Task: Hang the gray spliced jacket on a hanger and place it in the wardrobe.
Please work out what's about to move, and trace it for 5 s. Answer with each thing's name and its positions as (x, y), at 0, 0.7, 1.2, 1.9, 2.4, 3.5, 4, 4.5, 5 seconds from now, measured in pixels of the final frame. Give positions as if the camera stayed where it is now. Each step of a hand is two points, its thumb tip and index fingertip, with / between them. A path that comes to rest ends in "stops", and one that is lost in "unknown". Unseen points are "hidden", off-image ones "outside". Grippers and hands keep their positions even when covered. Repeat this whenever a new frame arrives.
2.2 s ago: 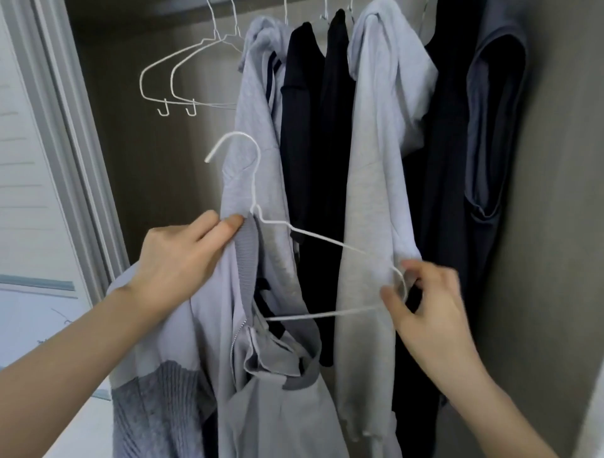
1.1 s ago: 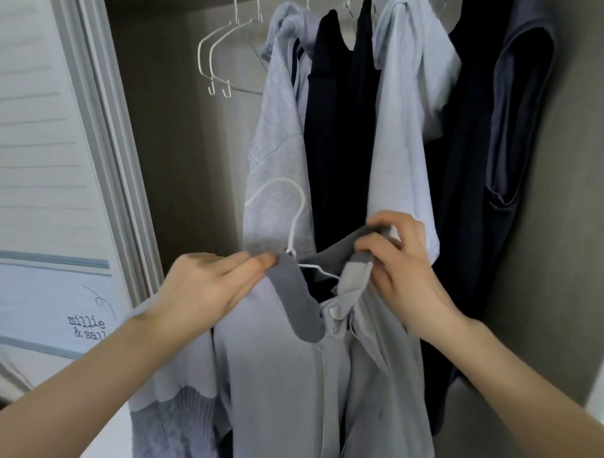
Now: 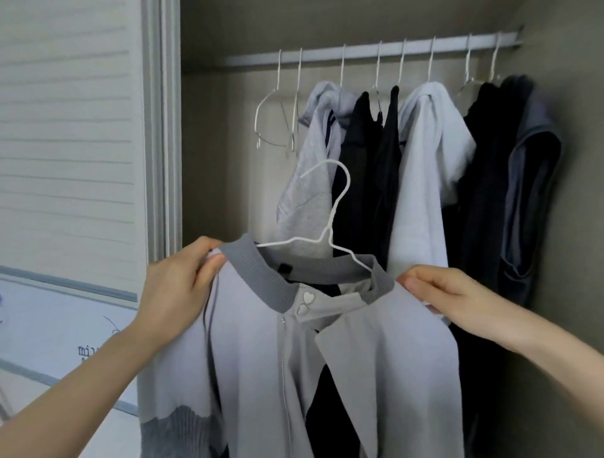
gray spliced jacket: (302, 359) (335, 275) (351, 227) (303, 193) (270, 193) (275, 214) (273, 239) (273, 239) hidden
white wire hanger: (326, 244) (302, 158) (324, 123) (314, 46) (312, 39) (303, 82) (303, 82) hidden hidden
white wire hanger: (296, 113) (296, 113) (296, 113) (284, 103) (273, 101) (272, 112) (272, 112) hidden hidden
white wire hanger: (274, 115) (274, 115) (274, 115) (268, 104) (256, 104) (257, 113) (257, 113) hidden hidden
left hand: (219, 252)/(226, 252) (248, 193)/(257, 184) (283, 143)/(304, 122) (243, 131)/(253, 126) (247, 142)/(260, 135) (258, 236)/(249, 188) (240, 307)/(250, 310) outside unknown
right hand: (405, 280)/(394, 298) (374, 180)/(355, 191) (365, 143)/(360, 155) (313, 67)/(319, 70) (285, 63)/(289, 67) (259, 154)/(279, 143) (261, 249)/(265, 208) outside unknown

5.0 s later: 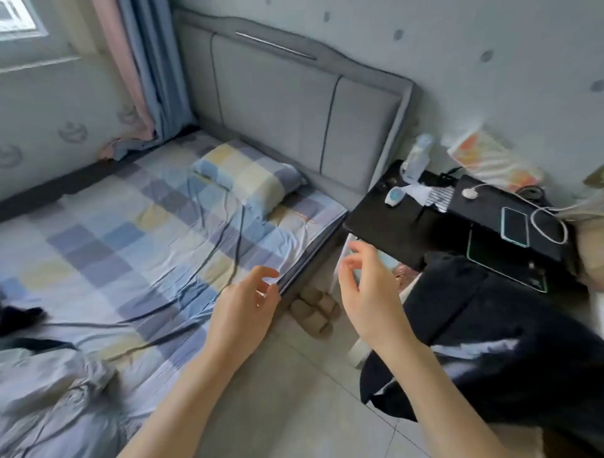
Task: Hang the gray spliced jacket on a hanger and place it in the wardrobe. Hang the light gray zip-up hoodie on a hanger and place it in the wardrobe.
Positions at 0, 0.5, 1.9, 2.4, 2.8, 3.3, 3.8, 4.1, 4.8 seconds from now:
light gray zip-up hoodie: (52, 397) (52, 397) (2, 432) outside outside (6, 285) (92, 296) (138, 279) (329, 279)
left hand: (272, 289)/(280, 280) outside/(3, 421) outside outside outside outside outside (96, 191)/(94, 192) (317, 257)/(322, 231)
right hand: (342, 261)/(343, 244) (59, 332)/(67, 322) (43, 379)/(50, 382) outside outside (18, 157)/(37, 161) (29, 170)/(8, 164) outside (555, 234)/(511, 243)

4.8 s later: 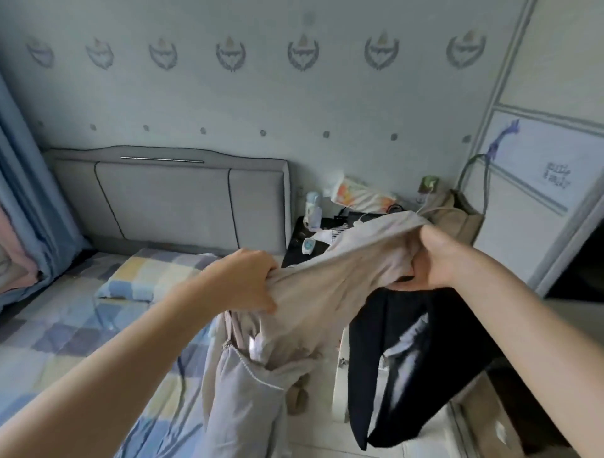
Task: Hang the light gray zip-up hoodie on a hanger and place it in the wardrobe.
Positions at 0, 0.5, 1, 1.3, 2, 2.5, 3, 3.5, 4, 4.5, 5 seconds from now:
light gray zip-up hoodie: (288, 326) (434, 338) (540, 344) (582, 323) outside outside outside outside outside outside outside
left hand: (272, 304)/(268, 285) (431, 261)/(457, 264) (559, 238)/(580, 234) (594, 244)/(591, 241) outside outside outside outside outside outside outside
right hand: (402, 232)/(385, 245) (518, 279)/(536, 248) (540, 344)/(536, 342) outside outside outside outside outside outside outside outside

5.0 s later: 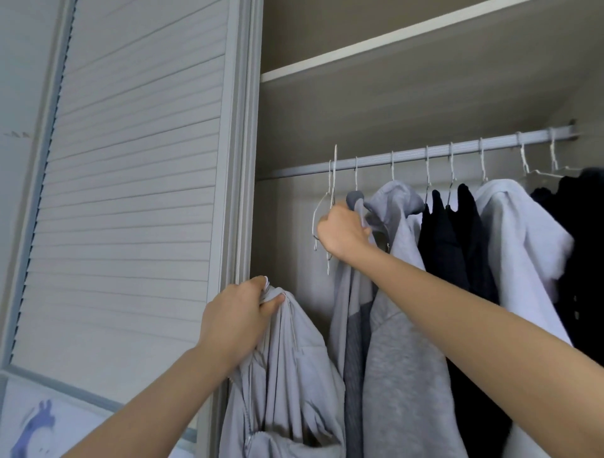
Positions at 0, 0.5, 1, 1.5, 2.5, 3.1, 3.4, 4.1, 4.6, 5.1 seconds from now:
light gray zip-up hoodie: (288, 382) outside outside outside outside outside outside outside outside outside
white wire hanger: (332, 212) (428, 375) hidden hidden outside outside outside outside outside outside
left hand: (281, 286)/(267, 292) (264, 378)/(247, 386) outside outside outside (492, 376)/(482, 412) (521, 379)/(509, 417) (418, 404)/(436, 431) (466, 455)/outside outside
right hand: (331, 223)/(334, 220) (439, 331)/(450, 361) unknown

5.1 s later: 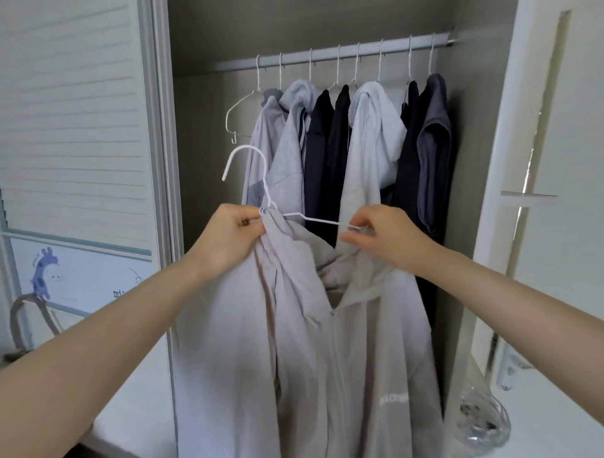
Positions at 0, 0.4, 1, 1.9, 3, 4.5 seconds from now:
light gray zip-up hoodie: (311, 345) (287, 345) (310, 343) (306, 306) (231, 258) (260, 195)
white wire hanger: (281, 217) (276, 215) (338, 205) (301, 161) (189, 67) (247, 86)
left hand: (273, 218)/(276, 231) (264, 210)/(266, 226) (250, 218)/(234, 236) (216, 193)/(218, 206) (188, 219)/(173, 166) (232, 207)/(220, 174)
right hand: (340, 235)/(348, 223) (367, 245)/(363, 241) (376, 199)/(371, 215) (378, 202)/(365, 215) (171, 93)/(184, 96) (236, 112)/(250, 99)

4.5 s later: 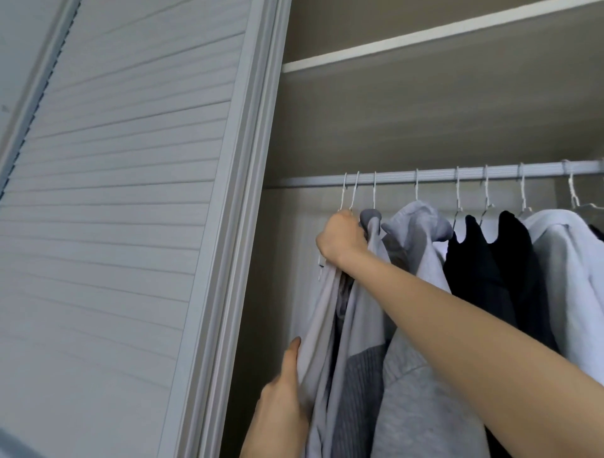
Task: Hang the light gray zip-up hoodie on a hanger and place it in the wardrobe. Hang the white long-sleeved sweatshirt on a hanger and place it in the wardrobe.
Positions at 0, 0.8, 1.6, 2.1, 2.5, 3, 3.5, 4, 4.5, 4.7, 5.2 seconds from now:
light gray zip-up hoodie: (319, 340) outside outside hidden hidden hidden hidden hidden hidden hidden hidden
white wire hanger: (352, 204) (375, 212) hidden hidden hidden hidden hidden hidden hidden hidden hidden
left hand: (313, 392)/(298, 327) outside unknown
right hand: (329, 235)/(346, 219) (333, 424)/(316, 355) unknown

